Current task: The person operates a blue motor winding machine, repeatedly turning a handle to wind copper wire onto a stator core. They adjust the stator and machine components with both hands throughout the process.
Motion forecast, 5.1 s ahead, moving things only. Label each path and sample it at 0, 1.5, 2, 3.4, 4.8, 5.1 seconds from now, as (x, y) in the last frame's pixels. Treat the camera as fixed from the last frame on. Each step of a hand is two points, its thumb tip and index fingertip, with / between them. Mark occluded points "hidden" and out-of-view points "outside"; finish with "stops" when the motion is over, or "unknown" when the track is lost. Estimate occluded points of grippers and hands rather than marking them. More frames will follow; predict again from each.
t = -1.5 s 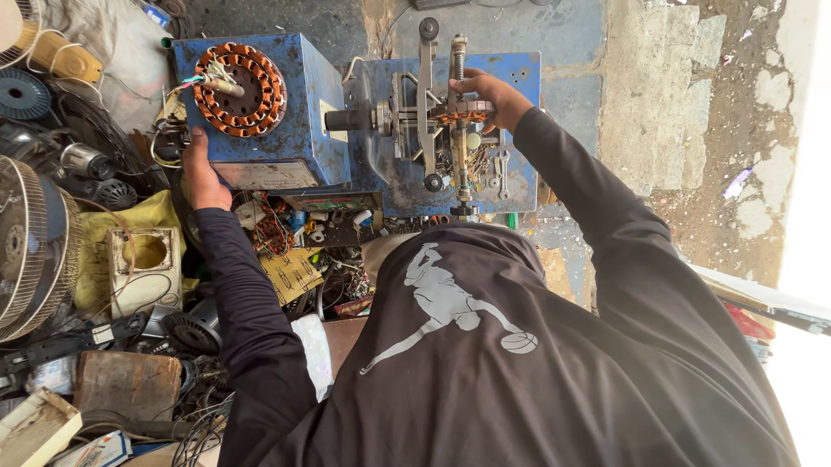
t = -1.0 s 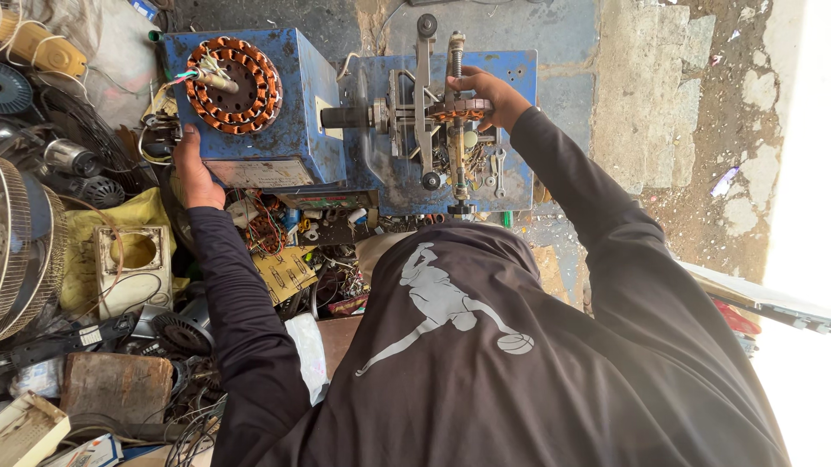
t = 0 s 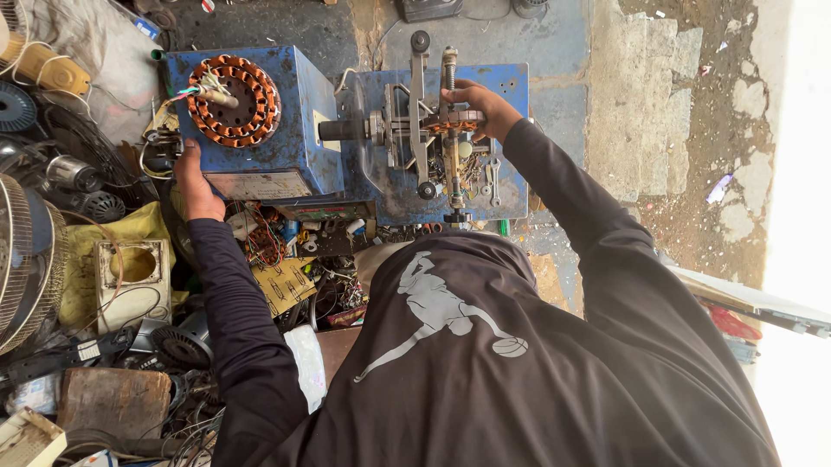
left hand: (190, 146)/(201, 139) (193, 142)/(206, 137) (193, 138)/(205, 137) (191, 132)/(204, 130) (191, 132)/(203, 130) (188, 125)/(194, 120)

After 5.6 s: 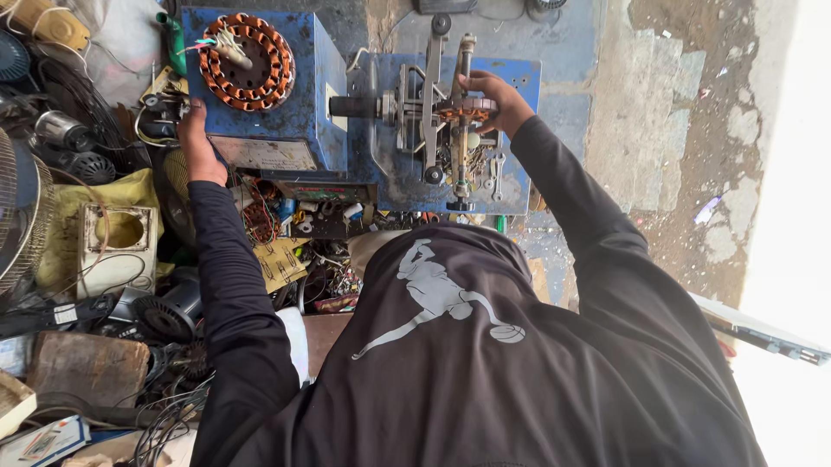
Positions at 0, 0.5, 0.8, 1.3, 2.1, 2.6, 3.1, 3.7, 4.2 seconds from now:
left hand: (196, 104)/(202, 111) (197, 103)/(207, 103) (195, 104)/(203, 101) (197, 111)/(202, 106) (202, 116)/(213, 127) (200, 116)/(210, 120) (201, 113)/(210, 124) (200, 115)/(206, 124) (199, 117)/(208, 117)
right hand: (461, 77)/(463, 73) (462, 79)/(465, 75) (461, 79)/(464, 73) (463, 86)/(460, 83) stops

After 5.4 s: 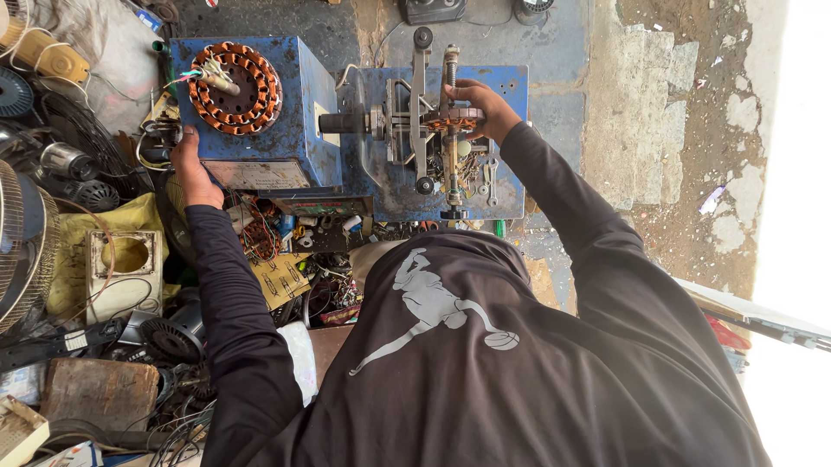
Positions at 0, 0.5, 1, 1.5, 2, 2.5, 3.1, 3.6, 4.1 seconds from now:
partly wound copper stator on shaft: (453, 118) (455, 120) (454, 119) (454, 119) (460, 116) (477, 113) (479, 119) (473, 119) (480, 119)
left hand: (188, 130)/(194, 133) (189, 131)/(201, 138) (189, 132)/(197, 136) (189, 132)/(197, 135) (192, 134)/(188, 133) (217, 153)/(196, 156) (447, 130)/(441, 137) (467, 130)/(460, 137) (459, 152)/(457, 150)
right hand: (447, 88)/(451, 83) (447, 87)/(453, 82) (448, 85)/(453, 82) (448, 86)/(452, 82) (485, 90)/(498, 78) (460, 137)/(492, 99) (476, 124)/(493, 104) (470, 129)/(480, 107) (479, 138)/(484, 114)

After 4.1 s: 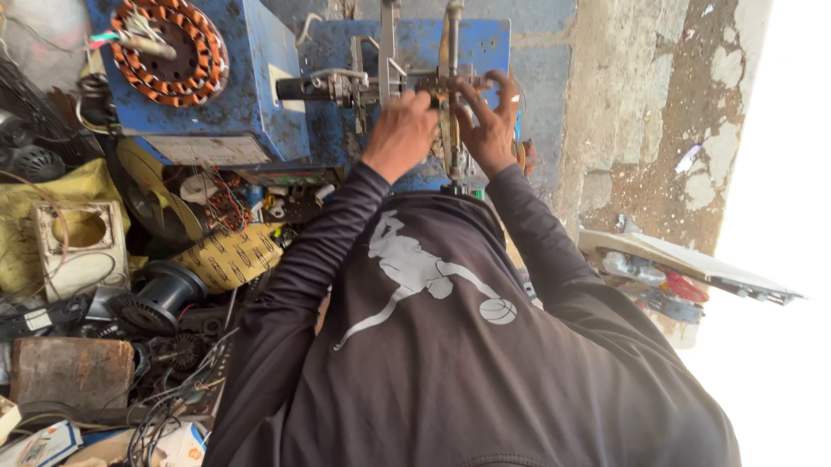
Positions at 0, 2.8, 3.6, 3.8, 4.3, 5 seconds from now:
partly wound copper stator on shaft: (453, 86) (433, 87) (438, 81) stops
right hand: (452, 106)/(457, 80) (437, 72)/(431, 56) (447, 94)/(441, 40) (440, 80)/(433, 41) (426, 66)/(426, 49) (429, 60)/(432, 32)

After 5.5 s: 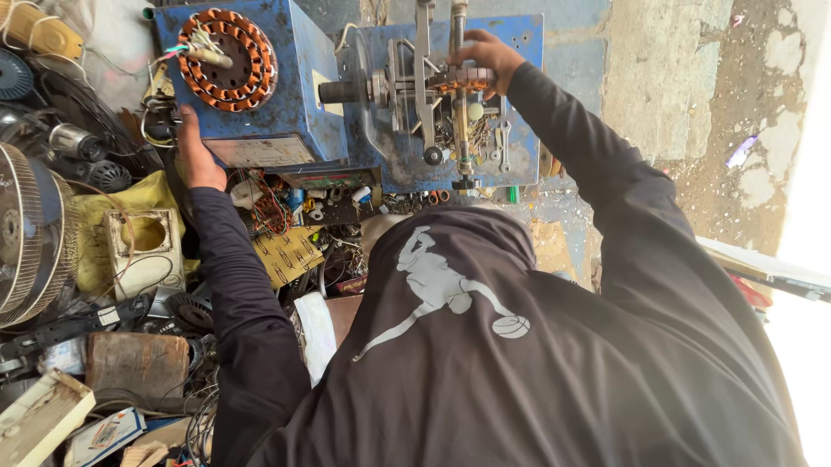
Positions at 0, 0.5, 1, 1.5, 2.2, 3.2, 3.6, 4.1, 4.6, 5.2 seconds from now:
partly wound copper stator on shaft: (462, 80) (460, 75) (453, 81) (450, 75) (450, 62) stops
left hand: (181, 110)/(181, 104) (186, 107)/(191, 107) (172, 101)/(176, 95) (168, 99)/(185, 104) (164, 89)/(178, 90) (170, 98)/(183, 90) (169, 97)/(180, 86) (170, 95)/(181, 88) stops
right hand: (454, 60)/(459, 33) (457, 68)/(454, 37) (458, 88)/(437, 56) (451, 86)/(430, 50) (447, 37)/(443, 27) (444, 47)/(451, 22) (445, 45)/(454, 20) stops

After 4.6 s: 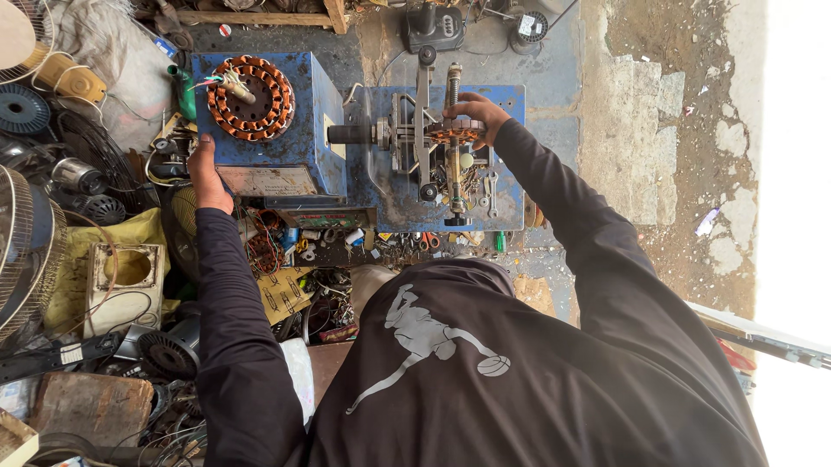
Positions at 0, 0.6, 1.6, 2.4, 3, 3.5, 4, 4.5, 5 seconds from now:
left hand: (207, 140)/(214, 136) (205, 137)/(214, 140) (206, 139)/(217, 143) (204, 116)/(215, 124) (211, 131)/(224, 131) stops
right hand: (449, 115)/(457, 96) (449, 115)/(457, 96) (449, 114)/(457, 95) (453, 141)/(435, 105) (449, 112)/(455, 94) (447, 114)/(455, 96) (446, 114)/(450, 97) (442, 129)/(438, 102) (447, 117)/(452, 98)

